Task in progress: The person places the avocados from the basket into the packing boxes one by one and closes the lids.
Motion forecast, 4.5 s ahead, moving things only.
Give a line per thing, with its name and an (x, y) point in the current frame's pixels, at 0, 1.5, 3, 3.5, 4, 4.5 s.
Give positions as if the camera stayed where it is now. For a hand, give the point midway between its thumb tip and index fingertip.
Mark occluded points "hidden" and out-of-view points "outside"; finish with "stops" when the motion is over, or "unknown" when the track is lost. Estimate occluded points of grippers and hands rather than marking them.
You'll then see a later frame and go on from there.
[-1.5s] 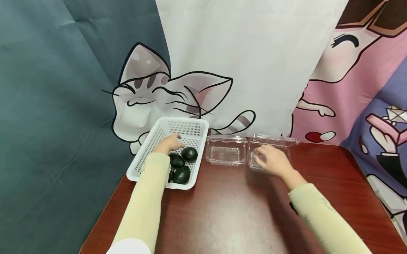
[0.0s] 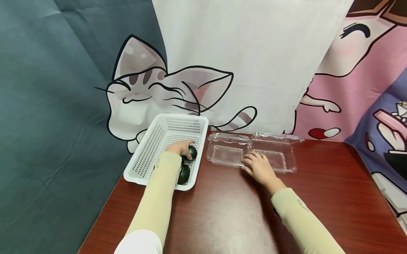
dark green avocado: (191, 152) (191, 146) (200, 134) (212, 136) (218, 141) (225, 144)
clear plastic clamshell box: (228, 150) (228, 150) (228, 150) (233, 152) (239, 152) (242, 152)
clear plastic clamshell box: (274, 154) (274, 154) (274, 154) (279, 154) (285, 154) (288, 154)
left hand: (192, 150) (191, 147) (200, 136) (211, 137) (217, 141) (225, 145)
right hand: (242, 165) (243, 165) (243, 165) (246, 165) (253, 166) (257, 166)

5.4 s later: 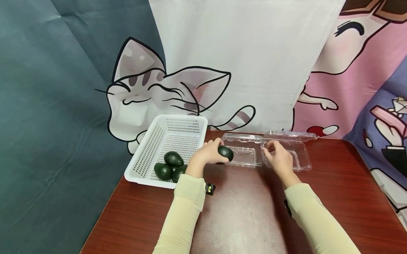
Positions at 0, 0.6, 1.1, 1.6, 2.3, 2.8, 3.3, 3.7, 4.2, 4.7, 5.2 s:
dark green avocado: (225, 153) (224, 156) (223, 154) (222, 152) (224, 149) (227, 147) (230, 147) (233, 147) (234, 146) (235, 149) (235, 151)
left hand: (225, 154) (224, 157) (223, 155) (222, 152) (225, 149) (229, 144) (233, 141) (237, 143) (237, 143) (236, 148) (236, 150)
right hand: (266, 147) (263, 136) (263, 137) (264, 134) stops

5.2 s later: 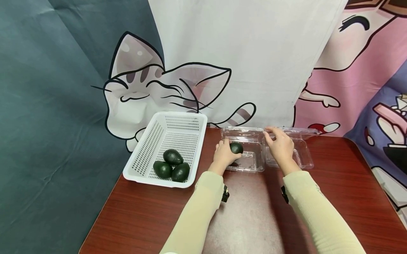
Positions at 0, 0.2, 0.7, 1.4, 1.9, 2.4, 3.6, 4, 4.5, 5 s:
left hand: (236, 148) (235, 148) (234, 149) (235, 153) (234, 152) (233, 153) (218, 147) (195, 135) (182, 139) (177, 152)

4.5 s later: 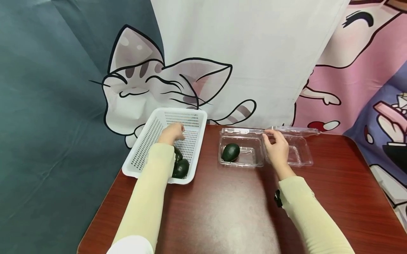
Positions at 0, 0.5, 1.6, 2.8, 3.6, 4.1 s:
dark green avocado: (177, 154) (177, 154) (179, 155) (181, 140) (183, 137) (192, 133)
left hand: (182, 136) (177, 149) (173, 155) (180, 140) (184, 135) (193, 132)

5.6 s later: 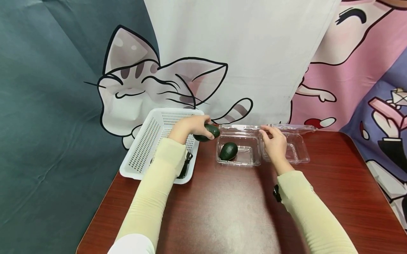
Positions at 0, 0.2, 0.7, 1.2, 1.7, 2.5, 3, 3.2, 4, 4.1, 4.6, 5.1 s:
dark green avocado: (208, 133) (210, 133) (216, 133) (222, 137) (224, 145) (232, 147) (240, 149) (241, 149) (244, 147) stops
left hand: (212, 131) (213, 132) (219, 133) (226, 137) (229, 145) (235, 147) (241, 150) (243, 146) (247, 141) (248, 140) (249, 140) (249, 144)

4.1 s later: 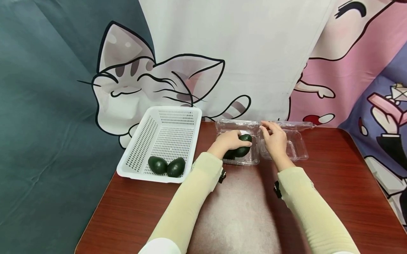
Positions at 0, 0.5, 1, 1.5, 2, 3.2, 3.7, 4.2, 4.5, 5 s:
left hand: (246, 138) (248, 138) (247, 142) (246, 144) (248, 146) (248, 147) (249, 143) (246, 146) (226, 123) (221, 129)
right hand: (261, 124) (261, 123) (262, 124) (261, 124) (262, 124) (262, 125) (261, 126) (262, 125) (261, 129) (260, 147)

